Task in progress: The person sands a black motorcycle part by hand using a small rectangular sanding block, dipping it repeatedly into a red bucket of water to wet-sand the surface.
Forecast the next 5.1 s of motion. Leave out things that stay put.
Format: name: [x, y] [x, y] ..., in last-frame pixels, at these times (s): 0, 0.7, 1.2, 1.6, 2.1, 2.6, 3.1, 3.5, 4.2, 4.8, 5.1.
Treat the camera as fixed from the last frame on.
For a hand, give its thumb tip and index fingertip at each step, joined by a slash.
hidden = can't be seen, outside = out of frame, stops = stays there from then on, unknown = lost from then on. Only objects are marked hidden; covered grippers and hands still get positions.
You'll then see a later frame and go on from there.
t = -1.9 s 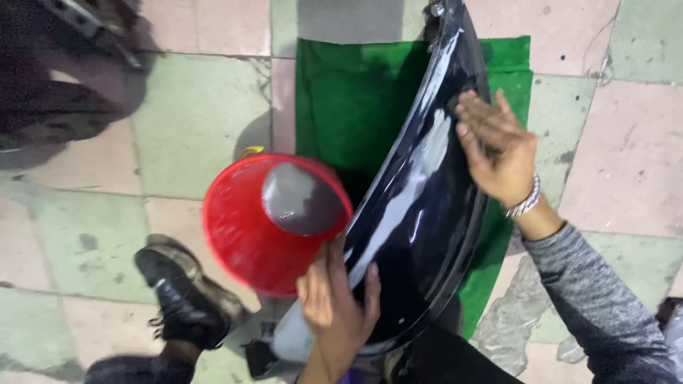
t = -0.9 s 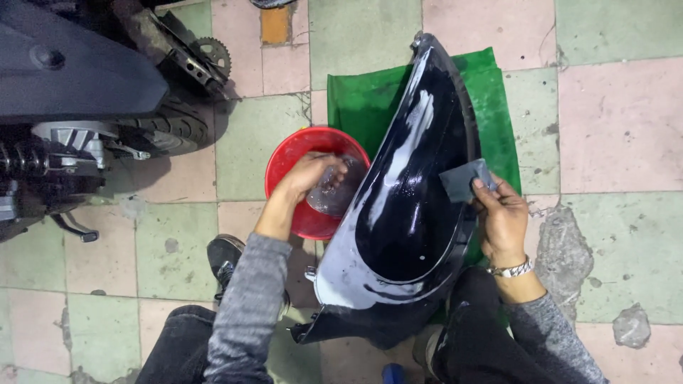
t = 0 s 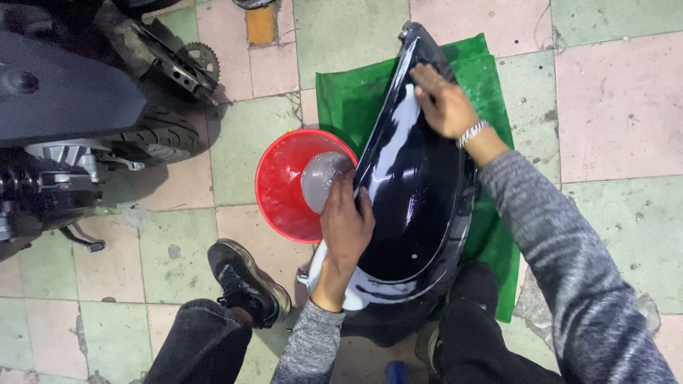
small dark gray sanding block: [416, 70] [404, 100] [394, 125] [382, 145] [381, 140] [379, 135] [377, 129] [375, 132] [360, 163] [378, 126] [377, 134]
left hand: [364, 191]/[354, 169] [352, 196]/[349, 203] [350, 207]/[341, 202] [351, 204]/[342, 202] [350, 205]/[342, 203] [350, 206]/[343, 203] [351, 205]/[342, 202] [351, 204]/[343, 202] stops
right hand: [413, 97]/[407, 78] [399, 133]/[392, 112] [398, 149]/[391, 130] [386, 170]/[385, 166] [392, 134]/[389, 131] unknown

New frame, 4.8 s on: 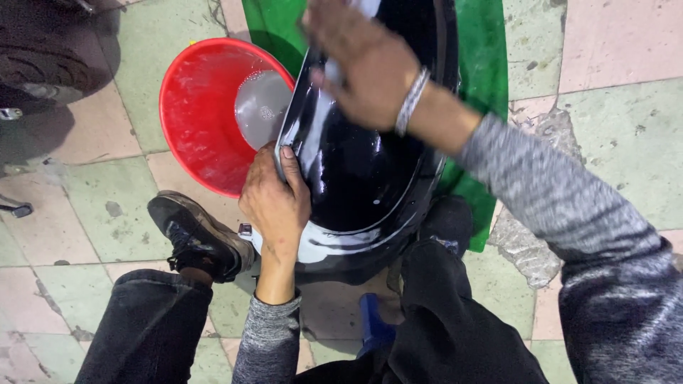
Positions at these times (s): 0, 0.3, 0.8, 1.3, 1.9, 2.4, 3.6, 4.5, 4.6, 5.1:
small dark gray sanding block: [309, 26] [309, 38] [303, 108] [307, 100] [292, 121] [282, 125] [281, 113] [296, 39] [294, 68] [298, 67]
left hand: [284, 150]/[276, 142] [279, 153]/[277, 140] [321, 160]/[305, 118] [330, 157]/[314, 103] [321, 176]/[306, 126] [314, 177]/[296, 125] [318, 161]/[296, 115] [325, 85]/[307, 37] [317, 117]/[300, 68] [329, 120]/[311, 75]
right hand: [314, 84]/[303, 27] [322, 101]/[302, 48] [353, 70]/[368, 14] [370, 51]/outside [359, 59]/outside [355, 62]/outside [350, 67]/[372, 3] stops

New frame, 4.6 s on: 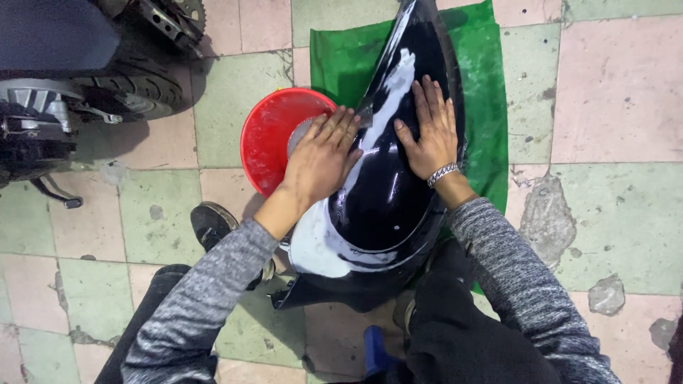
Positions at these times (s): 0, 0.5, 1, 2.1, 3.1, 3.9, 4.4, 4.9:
small dark gray sanding block: [356, 115] [360, 114] [361, 123] [384, 76] [375, 93] [384, 73] [380, 79] [338, 160]
left hand: [366, 150]/[360, 116] [376, 153]/[367, 121] [373, 161]/[367, 129] [392, 81]/[374, 82] [382, 96]/[366, 86] [387, 82]/[369, 71] [386, 87]/[366, 66] [352, 159]/[318, 131]

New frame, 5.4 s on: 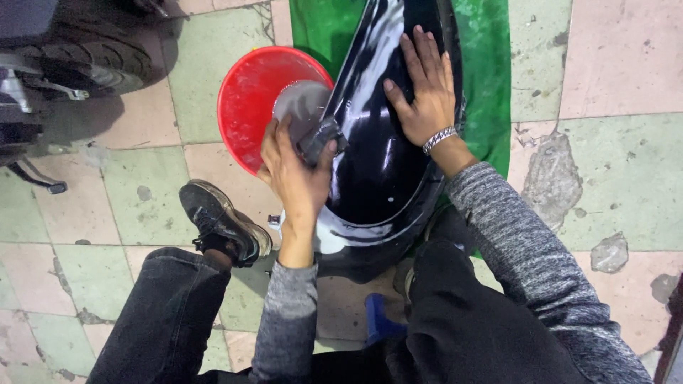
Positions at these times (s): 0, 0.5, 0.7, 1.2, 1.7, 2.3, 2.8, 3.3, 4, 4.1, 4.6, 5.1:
small dark gray sanding block: [323, 141] [323, 142] [317, 105] [312, 138] [326, 98] [360, 55] [364, 45] [339, 91] [349, 78] [363, 45] [336, 113] [357, 55]
left hand: [336, 139]/[286, 111] [336, 137]/[289, 112] [348, 108]/[290, 75] [330, 133]/[314, 130] [340, 99]/[326, 86] [362, 57]/[347, 49] [365, 51]/[351, 44] [352, 85]/[331, 86] [358, 75]/[342, 76] [371, 44]/[355, 42] [349, 102]/[332, 106] [366, 50]/[351, 52]

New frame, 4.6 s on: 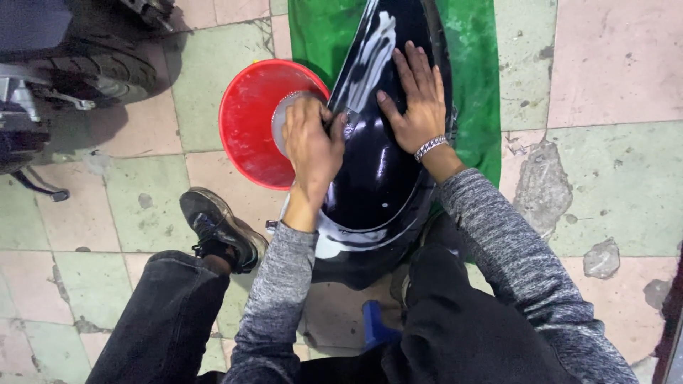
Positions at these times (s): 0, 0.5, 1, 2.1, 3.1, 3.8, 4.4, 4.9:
small dark gray sanding block: [332, 123] [352, 68] [356, 52] [337, 106] [301, 112] [307, 153] [327, 103] [344, 62]
left hand: [344, 112]/[328, 116] [361, 64]/[346, 66] [364, 53]/[347, 48] [348, 102]/[330, 104] [293, 115]/[293, 100] [323, 153]/[310, 135] [345, 104]/[328, 84] [353, 67]/[330, 50]

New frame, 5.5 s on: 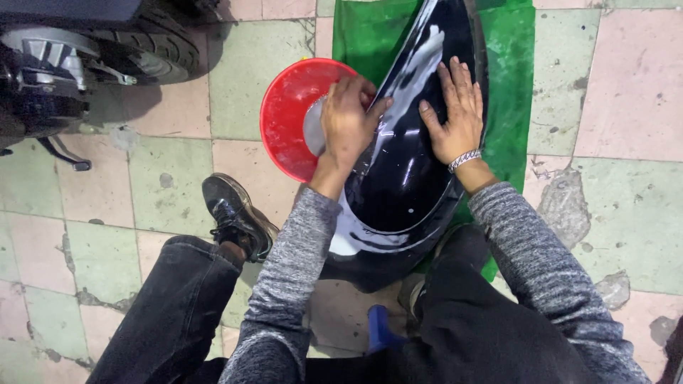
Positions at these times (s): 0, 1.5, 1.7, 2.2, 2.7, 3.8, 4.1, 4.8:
small dark gray sanding block: [370, 105] [357, 156] [378, 103] [369, 116] [370, 114] [375, 104] [360, 139] [365, 116]
left hand: [387, 101]/[368, 100] [365, 146]/[347, 141] [388, 105]/[365, 99] [381, 117]/[361, 107] [382, 114]/[362, 105] [384, 101]/[365, 92] [373, 135]/[354, 124] [378, 113]/[356, 108]

